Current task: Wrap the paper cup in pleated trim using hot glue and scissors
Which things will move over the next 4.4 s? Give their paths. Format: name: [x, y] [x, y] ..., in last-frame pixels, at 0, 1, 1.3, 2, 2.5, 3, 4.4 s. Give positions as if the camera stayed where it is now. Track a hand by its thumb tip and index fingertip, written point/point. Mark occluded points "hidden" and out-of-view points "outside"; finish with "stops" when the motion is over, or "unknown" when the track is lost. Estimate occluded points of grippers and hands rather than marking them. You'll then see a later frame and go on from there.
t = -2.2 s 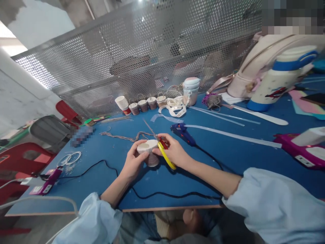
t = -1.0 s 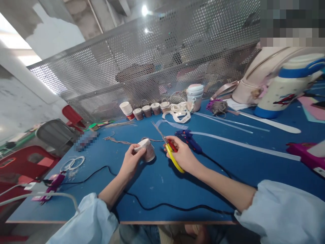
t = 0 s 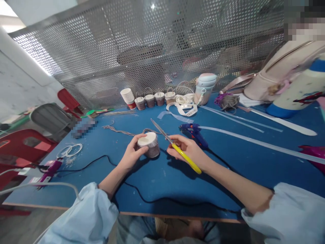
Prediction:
paper cup wrapped in twine and trim: [150, 145] [137, 136] [147, 144] [150, 144] stops
red and yellow scissors: [174, 144] [178, 147] [178, 159] [182, 168] [183, 168] [183, 174] [183, 174]
blue hot glue gun: [193, 133] [193, 133] [193, 133] [193, 133] [193, 133] [193, 133] [182, 152]
left hand: [149, 147]/[147, 136] [136, 139]/[132, 138] [145, 147]/[141, 148] [151, 151]/[150, 149] [148, 149]/[151, 148] [148, 147]/[147, 149] [145, 144]/[145, 143]
right hand: [166, 152]/[166, 142] [176, 150]/[173, 139] [183, 164]/[173, 154] [193, 171]/[185, 170] [184, 171]/[185, 168] [199, 147]/[208, 152] [177, 156]/[179, 156]

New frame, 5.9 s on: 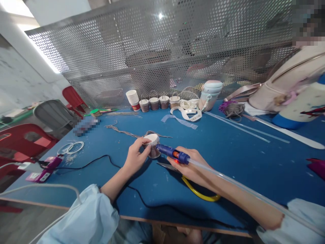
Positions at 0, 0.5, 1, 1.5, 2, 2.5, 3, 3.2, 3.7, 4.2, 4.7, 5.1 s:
blue hot glue gun: [174, 155] [174, 155] [176, 158] [175, 156] [175, 159] [174, 159] [176, 162] [173, 161] [174, 161] stops
left hand: [149, 145]/[151, 144] [149, 145]/[151, 145] [148, 145]/[151, 145] [150, 146]/[153, 146] [150, 147]/[152, 146] [149, 148]/[155, 147] [150, 150]/[156, 147] [151, 152]/[157, 147] [151, 149]/[155, 149] [151, 149]/[151, 149] stops
right hand: [169, 158]/[176, 162] [169, 158]/[176, 163] [170, 161]/[178, 167] [170, 161]/[177, 166] [170, 162]/[178, 167] [169, 163]/[177, 168] [170, 165]/[177, 170] [169, 165]/[175, 169] [170, 165]/[176, 170] [170, 165]/[176, 170] stops

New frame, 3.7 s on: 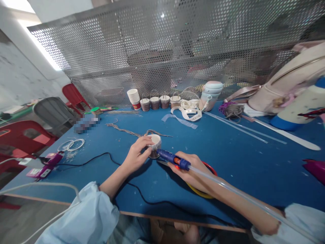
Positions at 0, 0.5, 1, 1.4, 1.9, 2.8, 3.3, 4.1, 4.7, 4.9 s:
blue hot glue gun: [174, 159] [174, 160] [177, 162] [174, 161] [175, 163] [186, 155] [189, 152] [191, 147] stops
left hand: [152, 147]/[156, 147] [151, 147]/[152, 147] [151, 148]/[151, 148] [151, 148]/[151, 149] [151, 150]/[151, 150] [153, 157]/[154, 152] [148, 152]/[152, 146] [157, 156]/[155, 154] [161, 159]/[153, 154] [163, 169]/[158, 147]
right hand: [170, 163]/[176, 168] [170, 163]/[176, 168] [171, 165]/[177, 169] [171, 165]/[176, 169] [172, 167]/[177, 171] [180, 160]/[185, 164] [181, 155]/[190, 161] [183, 151]/[185, 154] stops

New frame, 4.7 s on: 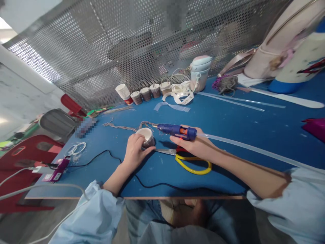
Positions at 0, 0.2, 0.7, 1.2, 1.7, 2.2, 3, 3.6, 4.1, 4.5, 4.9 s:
left hand: [155, 147]/[147, 144] [157, 155]/[149, 136] [129, 148]/[129, 152] [145, 145]/[145, 144] [150, 147]/[145, 142] [148, 141]/[146, 147] [146, 147]/[148, 139] [120, 128]/[125, 127] [128, 132]/[131, 133] [130, 131]/[130, 133] [126, 130]/[127, 132]
right hand: [170, 137]/[176, 139] [171, 136]/[176, 138] [172, 137]/[178, 139] [172, 137]/[179, 140] [172, 139]/[178, 141] [172, 139]/[177, 141] [172, 140]/[177, 141] [171, 141]/[177, 142] [171, 143]/[178, 146] [172, 143]/[178, 144] [170, 142]/[180, 147]

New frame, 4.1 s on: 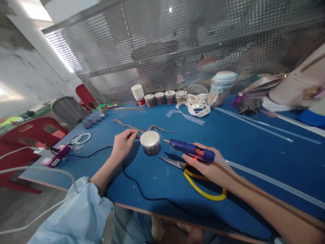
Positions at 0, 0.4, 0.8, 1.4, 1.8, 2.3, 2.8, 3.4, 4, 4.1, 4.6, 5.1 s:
paper cup wrapped in twine and trim: [150, 143] [150, 143] [150, 143] [150, 143] [150, 143] [150, 143] [150, 143] [150, 143] [152, 144] [152, 144] [166, 147] [168, 148]
blue hot glue gun: [192, 150] [195, 150] [196, 149] [194, 147] [192, 151] [198, 152] [199, 154] [199, 155] [200, 156] stops
left hand: [137, 133]/[139, 135] [139, 132]/[138, 135] [134, 130]/[136, 133] [116, 127]/[119, 129] [83, 134]/[81, 134] [91, 136]/[86, 137] [88, 140]/[86, 136] [93, 141]/[93, 141] [145, 149]/[150, 143] [148, 149]/[152, 146] [157, 146]/[161, 144] [161, 147]/[163, 149]
right hand: [183, 155]/[190, 160] [184, 155]/[190, 157] [183, 153]/[192, 162] [183, 151]/[188, 159] [182, 156]/[189, 164] [188, 159]/[196, 166] [188, 161]/[196, 169] [188, 162]/[197, 167] [189, 162]/[203, 169] [189, 162]/[203, 170] [190, 163]/[198, 167] [188, 164]/[190, 162]

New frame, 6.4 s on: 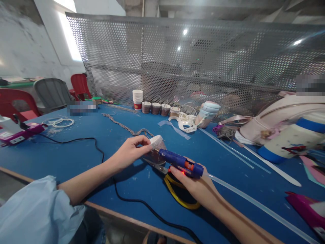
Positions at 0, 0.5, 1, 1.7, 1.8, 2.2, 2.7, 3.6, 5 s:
blue hot glue gun: [182, 163] [179, 166] [178, 169] [184, 165] [185, 166] [186, 165] [188, 162] [181, 165] [203, 142]
left hand: [154, 146]/[150, 149] [153, 148]/[149, 150] [152, 149]/[150, 151] [147, 148]/[146, 151] [147, 149]/[146, 151] [148, 151]/[146, 152] [150, 153]/[152, 147] [149, 142]/[153, 144] [126, 127]/[125, 138]
right hand: [170, 167]/[171, 169] [170, 168]/[176, 176] [170, 171]/[176, 179] [173, 168]/[175, 173] [173, 168]/[176, 173] [175, 167]/[177, 173] [177, 164]/[178, 168] [172, 167]/[177, 173] [194, 144]/[195, 151]

